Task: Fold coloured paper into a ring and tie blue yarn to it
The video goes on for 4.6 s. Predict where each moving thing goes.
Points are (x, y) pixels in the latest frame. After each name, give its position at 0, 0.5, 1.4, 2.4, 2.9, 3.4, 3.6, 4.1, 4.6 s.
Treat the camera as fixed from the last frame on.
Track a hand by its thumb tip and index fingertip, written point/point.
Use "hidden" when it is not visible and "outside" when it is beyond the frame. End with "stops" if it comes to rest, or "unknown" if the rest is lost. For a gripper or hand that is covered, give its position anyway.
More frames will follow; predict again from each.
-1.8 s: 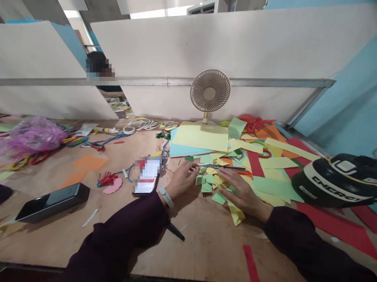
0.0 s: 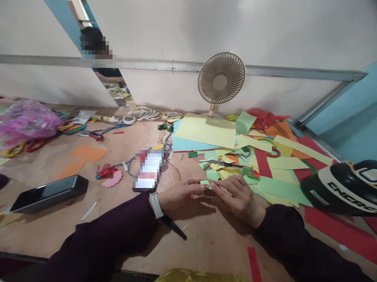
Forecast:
folded green paper ring segment: (205, 184) (194, 167) (204, 187) (205, 179) (209, 183) (209, 191) (206, 187) stops
small folded green paper piece: (210, 194) (206, 195) (211, 190) (216, 182) (215, 180) (212, 189) (219, 178) (216, 183) hidden
left hand: (210, 190)/(218, 187) (196, 168)/(197, 170) (209, 190)/(213, 191) (207, 184)/(210, 172) (211, 190)/(213, 175) (214, 198)/(215, 184) (211, 189)/(211, 182) (210, 192)/(210, 186) (208, 191)/(206, 186)
right hand: (217, 192)/(207, 187) (210, 190)/(210, 190) (218, 186)/(210, 181) (217, 180)/(214, 182) (216, 183)/(211, 184) (213, 189)/(207, 187) (222, 178)/(219, 181) (221, 193)/(216, 184) (225, 192)/(217, 188)

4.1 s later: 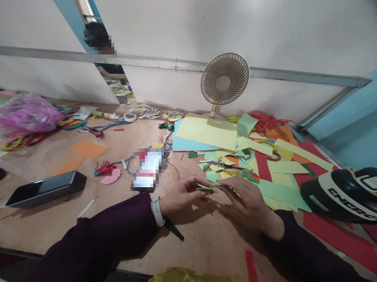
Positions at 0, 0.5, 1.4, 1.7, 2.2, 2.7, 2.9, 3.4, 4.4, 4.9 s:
folded green paper ring segment: (204, 187) (206, 188) (205, 191) (206, 191) (206, 192) (205, 193) (205, 193) (207, 194) (206, 196) (207, 198)
left hand: (209, 193)/(209, 188) (208, 193)/(205, 187) (209, 198)/(207, 169) (212, 196)/(217, 187) (213, 196)/(216, 194) (212, 198)/(216, 194) (211, 199)/(216, 192) (212, 197)/(216, 190) (211, 203)/(218, 200) (212, 205)/(218, 202)
right hand: (221, 195)/(216, 185) (224, 194)/(217, 190) (218, 198)/(214, 194) (220, 199)/(213, 194) (220, 198)/(214, 194) (220, 199)/(212, 195) (220, 201)/(211, 197) (220, 203)/(211, 199) (218, 203)/(212, 197) (219, 200)/(212, 195)

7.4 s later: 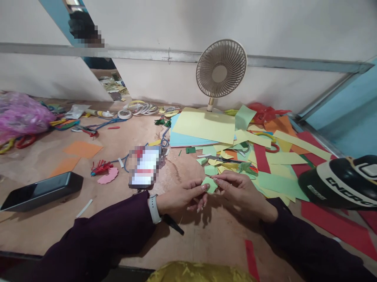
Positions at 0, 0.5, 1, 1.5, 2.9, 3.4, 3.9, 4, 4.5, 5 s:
folded green paper ring segment: (209, 185) (207, 186) (201, 179) (192, 173) (193, 174) (195, 179) stops
small folded green paper piece: (211, 170) (211, 170) (211, 170) (209, 171) (207, 174) (203, 176) (201, 180) hidden hidden hidden
left hand: (212, 185)/(210, 193) (211, 185)/(206, 198) (208, 179)/(204, 186) (202, 176)/(205, 170) (202, 177)/(205, 169) (202, 183)/(207, 178) (199, 184)/(206, 181) (197, 186)/(205, 183) (195, 187)/(204, 183) (194, 188)/(204, 184)
right hand: (215, 182)/(209, 181) (214, 186)/(206, 183) (216, 163)/(212, 160) (212, 162)/(207, 164) (212, 169)/(204, 164) (211, 176)/(204, 174) (208, 180)/(203, 179) stops

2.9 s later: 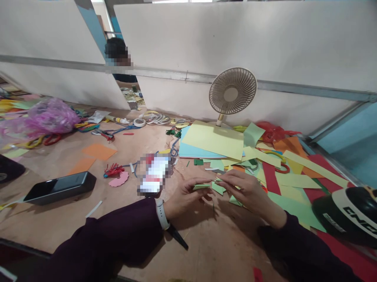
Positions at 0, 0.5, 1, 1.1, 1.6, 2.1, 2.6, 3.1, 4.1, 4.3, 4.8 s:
folded green paper ring segment: (202, 186) (204, 191) (205, 193) (205, 194) (204, 194) (204, 194) (205, 196) (205, 196) (204, 196) (210, 193) (208, 193)
small folded green paper piece: (218, 188) (215, 189) (212, 193) hidden hidden hidden hidden hidden hidden hidden hidden
left hand: (211, 190)/(213, 183) (211, 197)/(215, 193) (207, 198)/(215, 195) (205, 199)/(213, 197) (202, 200)/(212, 197) (201, 201)/(212, 199) (201, 203)/(213, 199) (204, 202)/(212, 200) (214, 202)/(215, 202) (210, 193)/(215, 202) (204, 183)/(212, 198)
right hand: (221, 183)/(214, 178) (221, 190)/(214, 188) (218, 194)/(213, 192) (217, 194)/(212, 193) (216, 195)/(213, 194) (217, 194)/(212, 194) (218, 194)/(213, 193) (217, 193)/(213, 192) (217, 193)/(210, 191) (218, 190)/(213, 190) (222, 189)/(215, 187)

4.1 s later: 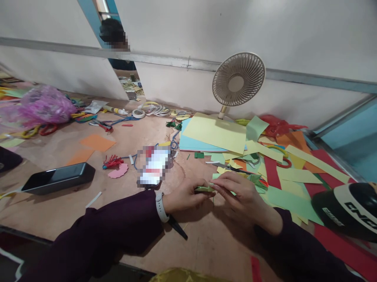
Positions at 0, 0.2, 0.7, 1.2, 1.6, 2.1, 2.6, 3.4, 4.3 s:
left hand: (214, 195)/(215, 195) (211, 186)/(216, 195) (205, 176)/(213, 191) (205, 176)/(215, 191) (203, 172)/(212, 187) (203, 174)/(211, 186) (203, 173)/(210, 186) (204, 171)/(210, 186) (205, 174)/(209, 190)

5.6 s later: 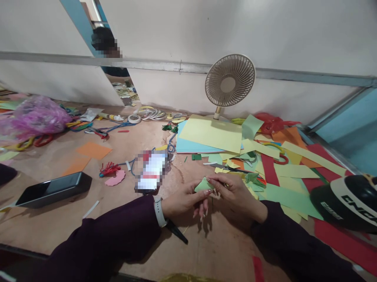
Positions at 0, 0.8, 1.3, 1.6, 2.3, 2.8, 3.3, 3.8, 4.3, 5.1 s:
folded green paper ring segment: (204, 186) (201, 178) (198, 174) (199, 174) (198, 180) (203, 187) (203, 185) (203, 182) stops
left hand: (213, 192)/(213, 196) (206, 178)/(204, 182) (205, 174)/(199, 174) (206, 175)/(200, 176) (201, 172)/(207, 177) (210, 187)/(208, 191) (212, 190)/(210, 186) (208, 187)/(205, 183) stops
right hand: (210, 182)/(206, 183) (213, 172)/(205, 174) (216, 182)/(218, 174) (214, 181)/(216, 179) (216, 180)/(211, 183) (212, 182)/(205, 177) (214, 173)/(209, 174) (222, 183)/(215, 186) (221, 185)/(217, 189) (216, 190)/(213, 184)

